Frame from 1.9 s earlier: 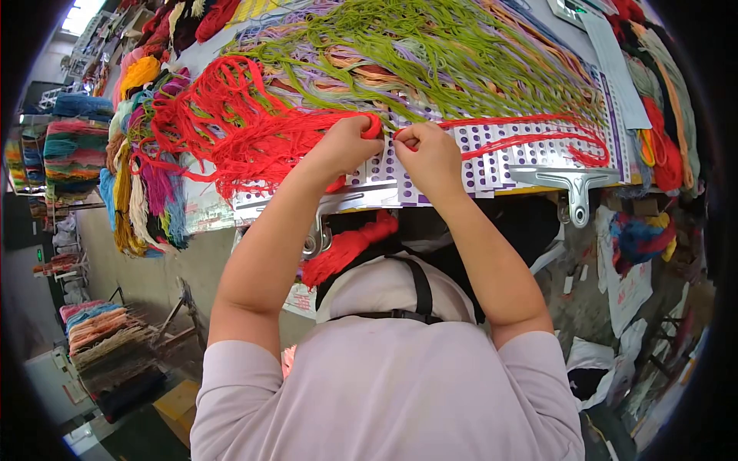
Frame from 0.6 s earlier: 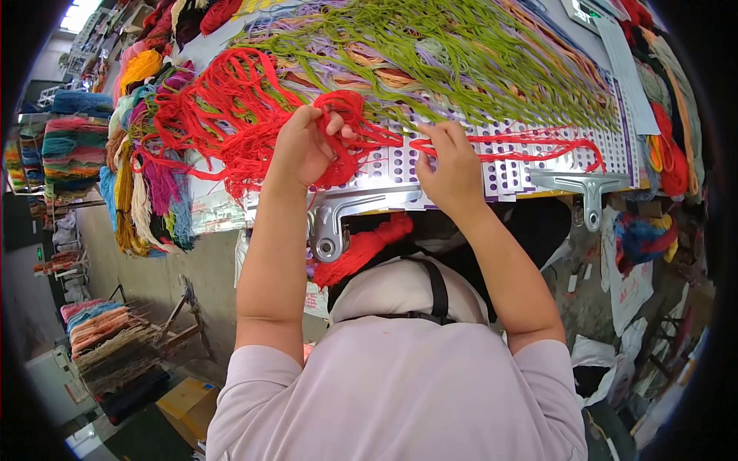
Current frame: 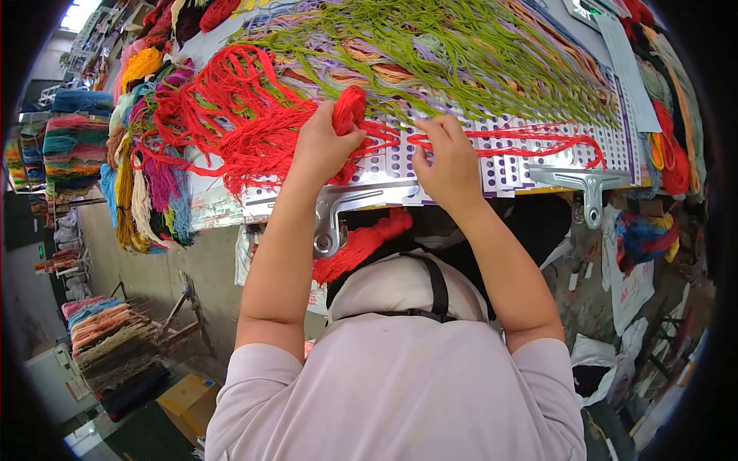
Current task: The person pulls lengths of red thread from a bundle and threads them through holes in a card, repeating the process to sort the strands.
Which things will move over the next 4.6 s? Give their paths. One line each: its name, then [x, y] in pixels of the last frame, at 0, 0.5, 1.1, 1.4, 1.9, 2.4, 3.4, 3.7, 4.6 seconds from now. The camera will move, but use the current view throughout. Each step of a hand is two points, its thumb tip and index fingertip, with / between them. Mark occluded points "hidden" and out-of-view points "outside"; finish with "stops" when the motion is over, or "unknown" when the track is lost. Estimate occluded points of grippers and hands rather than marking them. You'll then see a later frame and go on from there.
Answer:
red thread bundle: [344, 119] [312, 125] [325, 124] [249, 126] [235, 115] [341, 163] [295, 157] stops
length of red thread: [507, 141] [507, 139] [500, 136] [324, 114] [314, 96] hidden hidden hidden hidden
left hand: [362, 131]/[347, 118] [291, 101]/[294, 103] [391, 128]/[387, 117] [225, 79]/[216, 89] [196, 46]/[196, 47] [336, 148]/[390, 147] [329, 195]/[320, 118] [325, 190]/[324, 121] [302, 164]/[356, 150]
right hand: [425, 149]/[423, 125] [425, 148]/[423, 130] [428, 141]/[425, 127] [428, 145]/[424, 124] [428, 145]/[426, 128] [358, 196]/[360, 184] [356, 205]/[345, 207] [358, 207]/[348, 211] [328, 203]/[325, 186]

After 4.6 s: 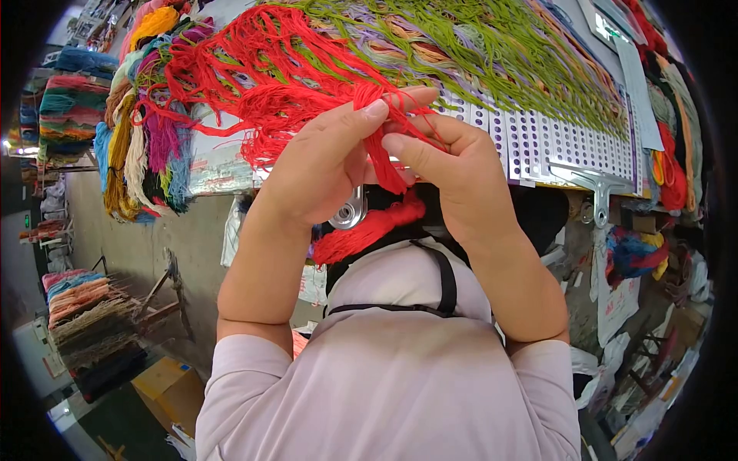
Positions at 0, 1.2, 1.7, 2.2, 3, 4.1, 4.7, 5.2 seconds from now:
red thread bundle: [367, 98] [343, 109] [331, 135] [306, 121] [199, 109] [365, 92] [337, 66] [340, 64]
length of red thread: hidden hidden hidden [424, 141] [654, 204] [570, 142] [540, 134] [449, 101]
left hand: [375, 99]/[420, 103] [346, 99]/[395, 99] [332, 100]/[386, 103] [272, 113]/[296, 145] [122, 62]/[128, 56] [462, 115]/[454, 120] [395, 56]/[405, 57] [413, 63]/[406, 60]
right hand: [394, 148]/[386, 133] [413, 139]/[408, 140] [413, 164]/[371, 160] [482, 153]/[466, 149] unknown

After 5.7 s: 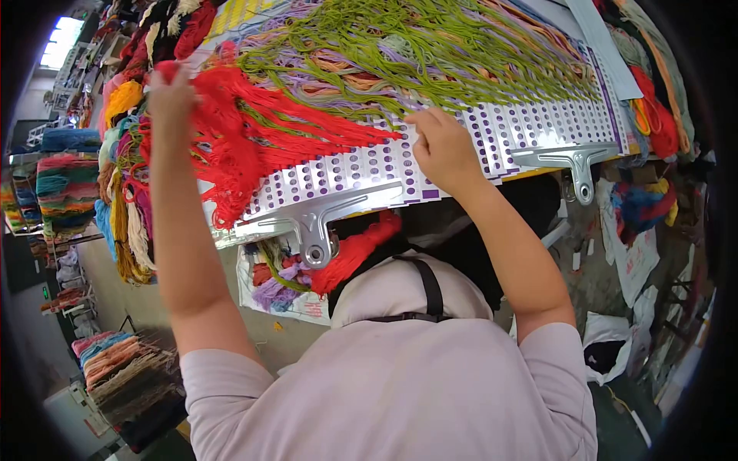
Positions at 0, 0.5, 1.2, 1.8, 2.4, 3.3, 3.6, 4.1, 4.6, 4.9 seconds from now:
red thread bundle: [219, 127] [334, 144] [310, 165] [305, 168] [302, 168] [289, 176] [294, 178] [296, 176] [297, 180] [289, 180]
left hand: [188, 65]/[189, 65] [326, 134]/[375, 131] [335, 186]/[343, 140] [313, 183]/[345, 149] [288, 169]/[343, 155] [302, 194]/[323, 152] [308, 197]/[325, 152] [307, 199]/[332, 153] [313, 202]/[328, 156] [311, 197]/[317, 160]
right hand: [425, 135]/[415, 119] [359, 179]/[356, 180] [361, 199]/[346, 206] [362, 201]/[345, 193] [331, 203]/[330, 201] [334, 219]/[325, 219] [336, 222]/[330, 222] [344, 221]/[341, 217] [337, 224]/[337, 217] [335, 214]/[339, 207]

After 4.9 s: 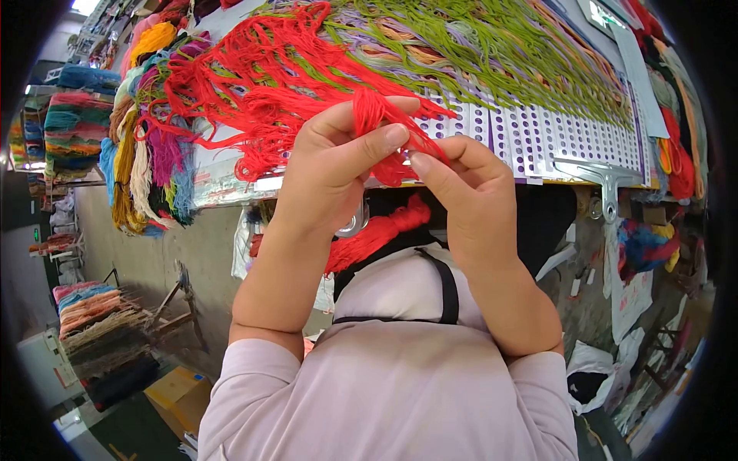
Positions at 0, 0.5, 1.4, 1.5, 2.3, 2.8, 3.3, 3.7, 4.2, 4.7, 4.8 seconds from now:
red thread bundle: [369, 111] [364, 103] [210, 135] [212, 135] [382, 61] [375, 63] [408, 57] [387, 46] [320, 31] [449, 96] [442, 91]
length of red thread: hidden hidden [620, 189] [641, 206] [588, 110] [579, 112] [571, 111] [464, 95] [419, 76] hidden hidden
left hand: [399, 131]/[403, 99] [393, 122]/[388, 83] [122, 108]/[122, 114] [116, 104]/[116, 107] [477, 110]/[474, 114] [458, 95]/[451, 97] [459, 66]/[463, 71] [408, 51]/[393, 53] outside [436, 66]/[476, 81] [427, 62]/[476, 81]

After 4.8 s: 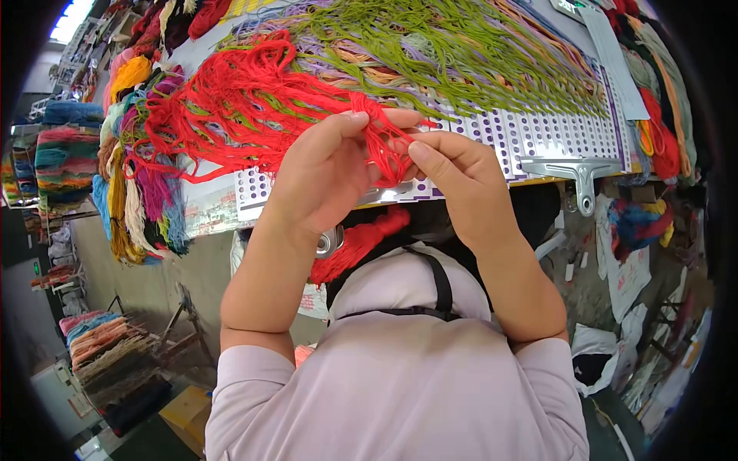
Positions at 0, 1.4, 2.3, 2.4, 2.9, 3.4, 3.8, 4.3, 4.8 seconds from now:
red thread bundle: [378, 133] [345, 132] [336, 132] [338, 136] [341, 137] [341, 144] [340, 147] [341, 151] [342, 142]
left hand: [359, 109]/[413, 114] [357, 154]/[381, 130] [343, 147]/[373, 135] [345, 147]/[374, 133] [349, 156]/[371, 126] [367, 191]/[365, 121] [356, 185]/[363, 125] [362, 179]/[361, 125] [355, 177]/[365, 120]
right hand: [415, 149]/[400, 150] [428, 156]/[418, 148] [395, 164]/[392, 158] [383, 174]/[384, 165] [381, 196]/[378, 194] [392, 192]/[384, 196] [402, 184]/[393, 182] [379, 204]/[386, 199] [393, 202]/[395, 193]

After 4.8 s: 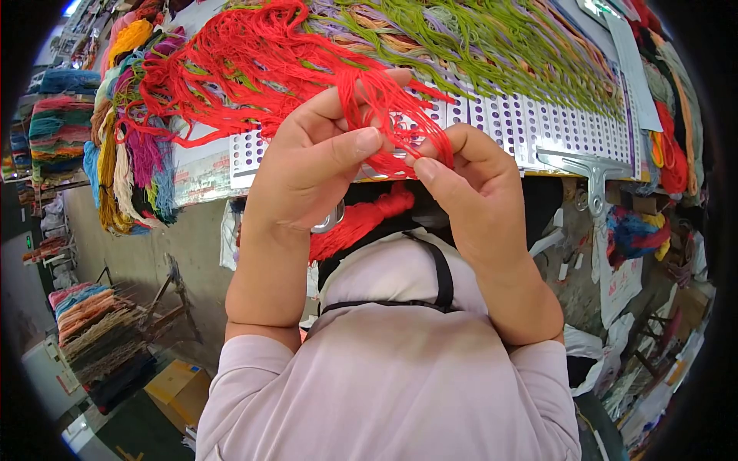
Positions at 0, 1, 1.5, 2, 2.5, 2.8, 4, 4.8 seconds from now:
red thread bundle: [363, 95] [346, 93] [312, 96] [191, 130] [202, 101] [342, 58] [198, 116] [365, 77]
length of red thread: hidden hidden [500, 84] [602, 190] [610, 162] [542, 131] [640, 223] [559, 86]
left hand: [380, 133]/[389, 77] [385, 132]/[386, 75] [253, 116]/[281, 118] [98, 101]/[105, 99] [94, 74]/[103, 63] [300, 32]/[332, 9] [128, 66]/[136, 54] [474, 109]/[472, 110]
right hand: [418, 171]/[421, 161] [391, 162]/[393, 149] [588, 134]/[566, 93] unknown

